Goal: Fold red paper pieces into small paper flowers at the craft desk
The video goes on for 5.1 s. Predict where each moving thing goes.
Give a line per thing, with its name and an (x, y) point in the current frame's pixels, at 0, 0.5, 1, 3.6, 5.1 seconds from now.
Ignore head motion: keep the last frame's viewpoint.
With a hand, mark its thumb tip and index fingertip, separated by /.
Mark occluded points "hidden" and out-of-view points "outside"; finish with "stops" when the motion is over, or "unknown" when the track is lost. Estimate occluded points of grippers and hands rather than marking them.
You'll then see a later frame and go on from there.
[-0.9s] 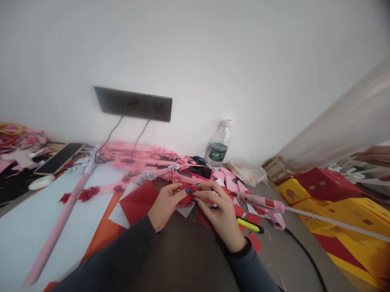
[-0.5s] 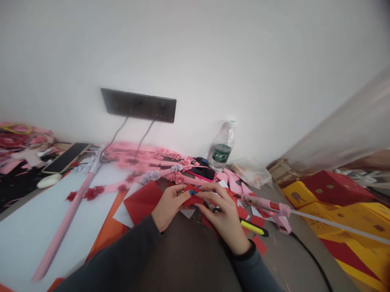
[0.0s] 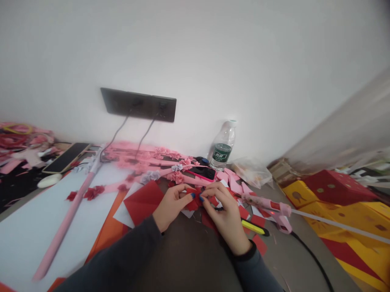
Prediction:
small folded red paper piece: (197, 197) (196, 197) (195, 195) (208, 188) (205, 191)
left hand: (201, 194)/(198, 194) (201, 196)/(198, 195) (201, 197)/(196, 194) (155, 166)/(156, 164) (204, 197)/(204, 189)
right hand: (204, 196)/(202, 200) (207, 192)/(206, 193) (202, 194)/(201, 195) (216, 185)/(214, 188) (210, 188)/(209, 193)

